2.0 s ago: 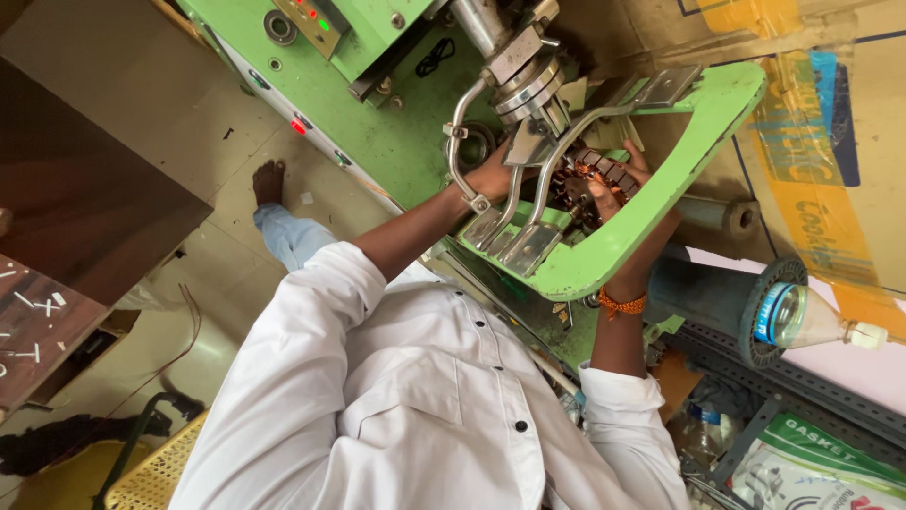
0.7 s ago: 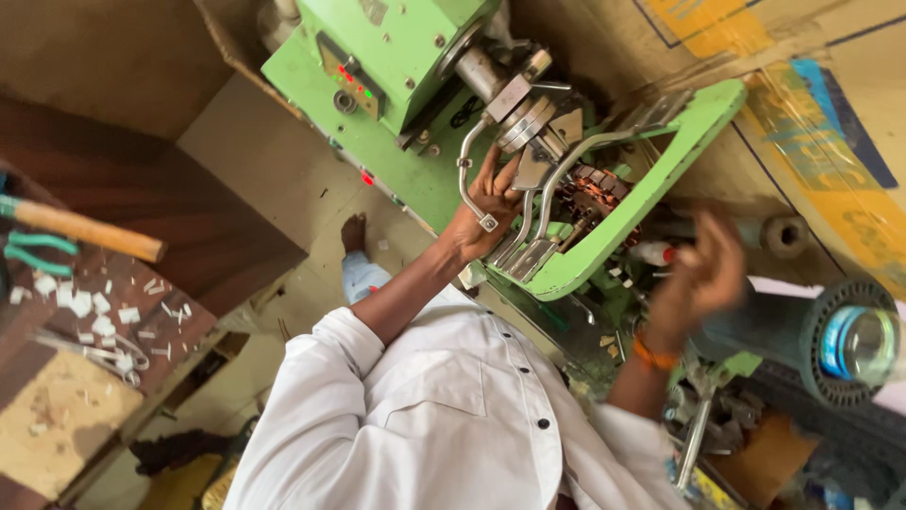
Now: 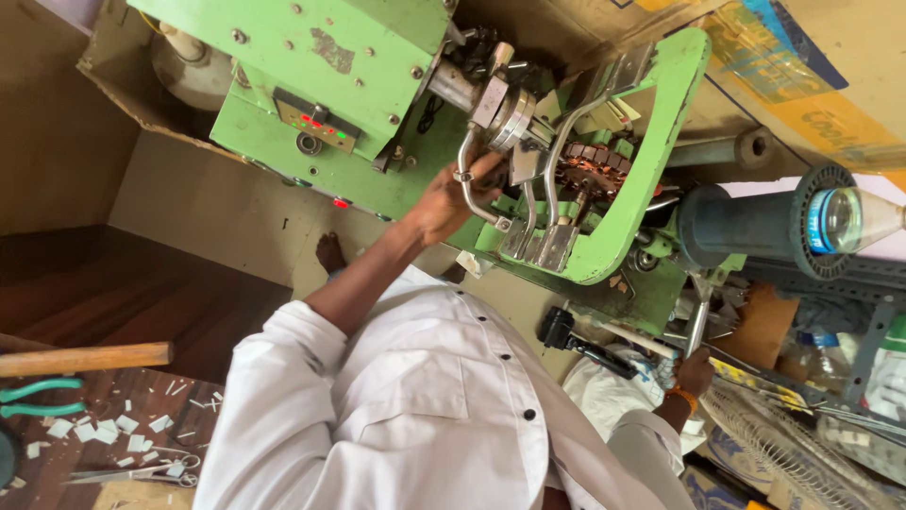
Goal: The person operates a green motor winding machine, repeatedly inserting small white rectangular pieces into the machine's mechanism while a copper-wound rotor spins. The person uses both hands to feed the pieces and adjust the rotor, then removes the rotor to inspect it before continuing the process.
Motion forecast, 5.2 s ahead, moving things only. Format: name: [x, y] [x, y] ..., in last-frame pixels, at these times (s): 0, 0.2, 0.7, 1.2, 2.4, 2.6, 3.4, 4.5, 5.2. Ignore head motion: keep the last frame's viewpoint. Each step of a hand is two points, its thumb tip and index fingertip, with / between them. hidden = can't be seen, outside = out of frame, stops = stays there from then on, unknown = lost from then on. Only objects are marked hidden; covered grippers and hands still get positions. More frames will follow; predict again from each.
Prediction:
steel lever handle: [698, 329] [699, 331] [692, 331] [682, 328] hidden hidden hidden [712, 349] [712, 349]
left hand: [480, 181]/[487, 134] [444, 216]/[445, 140] [437, 266]/[494, 256] [505, 261]/[516, 218] [489, 225]/[499, 199] [497, 216]/[509, 174] [356, 225]/[351, 208] [376, 325]/[373, 318] [391, 319]/[385, 314]
right hand: [699, 333]/[701, 355] [697, 335]/[700, 356] [706, 350]/[680, 358] [685, 352]/[667, 357] [585, 146]/[578, 134] [593, 142]/[579, 136] [601, 147]/[585, 141] [663, 161]/[615, 142] [604, 195]/[609, 169]

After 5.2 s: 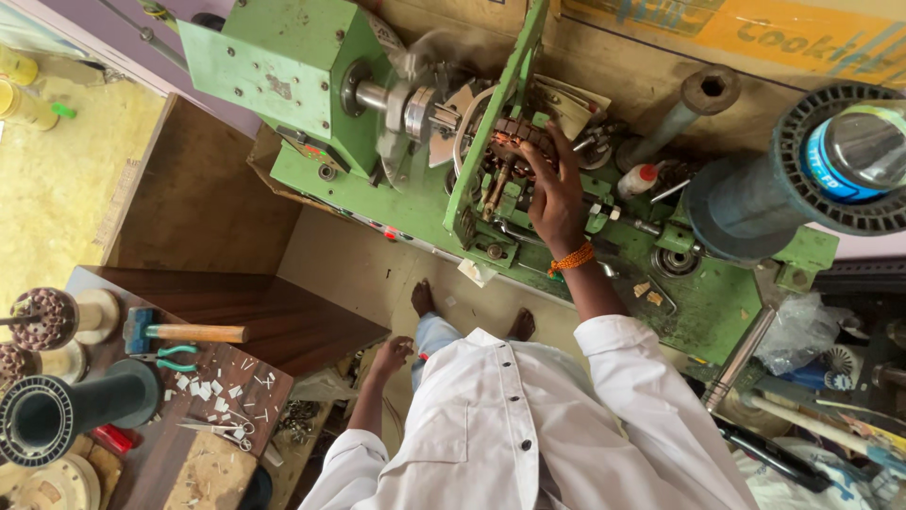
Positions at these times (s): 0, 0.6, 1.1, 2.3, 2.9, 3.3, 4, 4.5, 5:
left hand: [418, 333]/[419, 330] [418, 320]/[418, 319] [413, 352]/[412, 345] [428, 354]/[427, 349] stops
right hand: [544, 171]/[528, 141] [569, 133]/[557, 125] [548, 105]/[534, 102] [545, 106]/[529, 121] [547, 107]/[530, 120] [547, 107]/[531, 122] [550, 106]/[542, 122] [550, 107]/[535, 123] [553, 107]/[549, 126]

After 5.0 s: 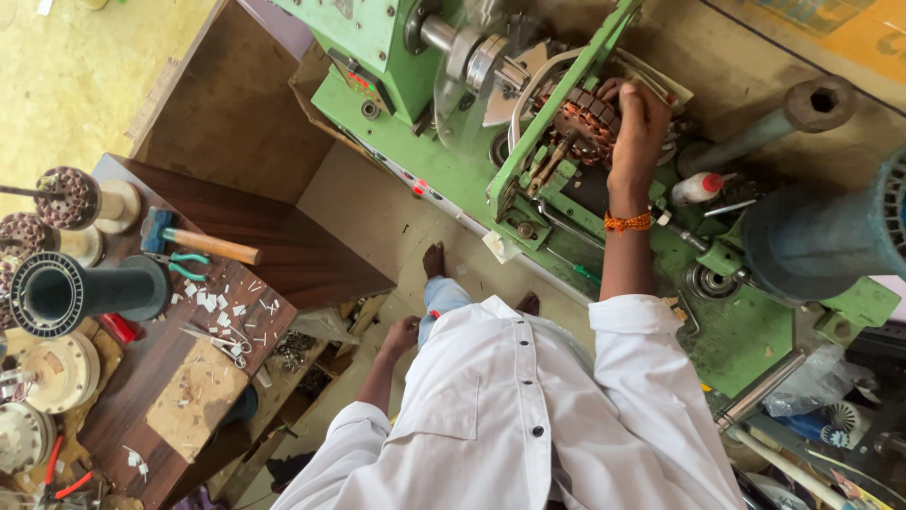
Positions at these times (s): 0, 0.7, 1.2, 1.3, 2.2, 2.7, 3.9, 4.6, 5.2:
steel winding flyer with curved arm: [463, 54] [463, 54] [463, 54] [463, 54] [463, 54] [463, 54] [463, 54] [433, 46] [439, 54]
left hand: [432, 319]/[427, 309] [427, 319]/[429, 316] [430, 322]/[427, 313] [431, 322]/[427, 313] [429, 319]/[425, 310] [426, 317]/[425, 313] [401, 299]/[400, 298] [432, 86]/[436, 74] [439, 53]/[445, 55]
right hand: [630, 87]/[618, 108] [630, 85]/[619, 111] [628, 87]/[609, 101] [629, 88]/[608, 99] [628, 86]/[610, 102] [644, 86]/[643, 85] [668, 90]/[666, 83] [662, 98]/[638, 96] [658, 95]/[637, 95]

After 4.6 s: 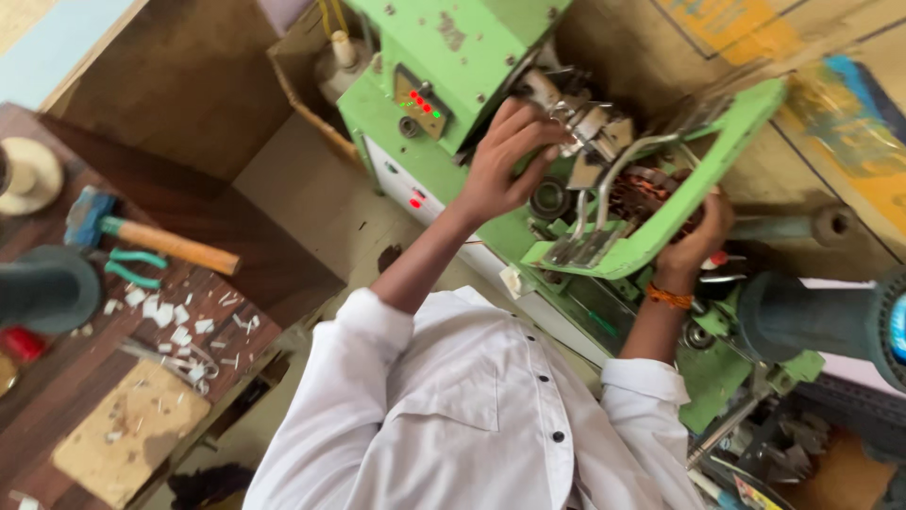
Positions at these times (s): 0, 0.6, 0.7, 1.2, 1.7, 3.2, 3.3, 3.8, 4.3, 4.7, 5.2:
steel lever handle: [722, 431] [722, 431] [722, 431] [722, 431] [722, 431] [722, 431] [722, 431] [722, 431] [722, 431] [728, 423] [769, 442]
left hand: [549, 152]/[558, 143] [537, 108]/[536, 108] [637, 64]/[631, 40] [478, 140]/[476, 156] [499, 175]/[498, 176] [499, 140]/[495, 142] [574, 96]/[571, 66] [491, 164]/[490, 164] [563, 252]/[571, 230] [549, 277]/[577, 234] [543, 281]/[574, 231]
right hand: [713, 190]/[688, 180] [714, 188]/[690, 180] [715, 190]/[694, 181] [712, 189]/[690, 186] [712, 184]/[690, 183] [713, 192]/[686, 193] [712, 191]/[688, 196] [706, 197]/[690, 182] [719, 313]/[716, 303] [726, 438]/[713, 444] [799, 470]/[779, 476]

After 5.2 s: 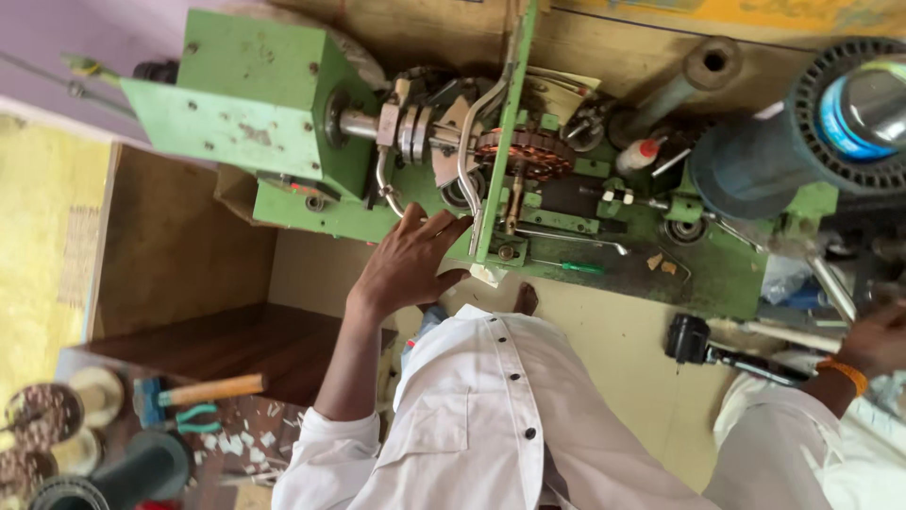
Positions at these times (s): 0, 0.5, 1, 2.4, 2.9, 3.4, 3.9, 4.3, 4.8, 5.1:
copper-wound rotor: [524, 153] [524, 153] [542, 150] [522, 147] stops
steel lever handle: [835, 290] [807, 292] [807, 292] [807, 292] [807, 292] [795, 305] [808, 301] [787, 303] [786, 302] [767, 297]
left hand: [465, 278]/[467, 220] [469, 280]/[470, 227] [464, 264]/[461, 223] [456, 197]/[442, 167] [430, 244]/[431, 232] [624, 234]/[637, 208] [623, 200]/[618, 189] [618, 185]/[624, 173] [628, 183]/[629, 177] [632, 188]/[631, 175]
right hand: [888, 303]/[872, 319] [804, 158]/[805, 155] [538, 155]/[547, 109] [505, 154]/[519, 126] [640, 175]/[642, 167] [816, 317]/[784, 341] [849, 311]/[819, 331] [805, 316]/[779, 340] [824, 329]/[790, 346] [774, 320]/[767, 331]

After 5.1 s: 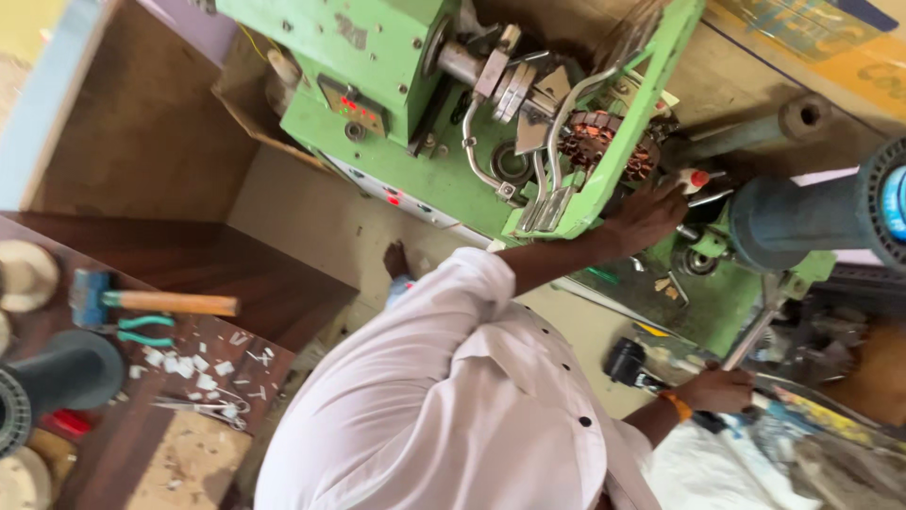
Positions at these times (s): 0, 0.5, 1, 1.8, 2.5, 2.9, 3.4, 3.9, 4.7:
left hand: [676, 211]/[681, 198] [483, 239]/[476, 241] [496, 49]/[510, 48] [320, 182]/[325, 175] [359, 233]/[353, 226] [386, 238]/[361, 224] [422, 264]/[419, 253] [412, 239]/[400, 222] [417, 241]/[419, 256]
right hand: [741, 361]/[732, 370] [599, 114]/[601, 96] [578, 141]/[586, 106] [593, 140]/[595, 116] [575, 134]/[582, 107] [574, 134]/[581, 107] [608, 140]/[597, 114] [598, 144]/[592, 121] [613, 162]/[614, 138]

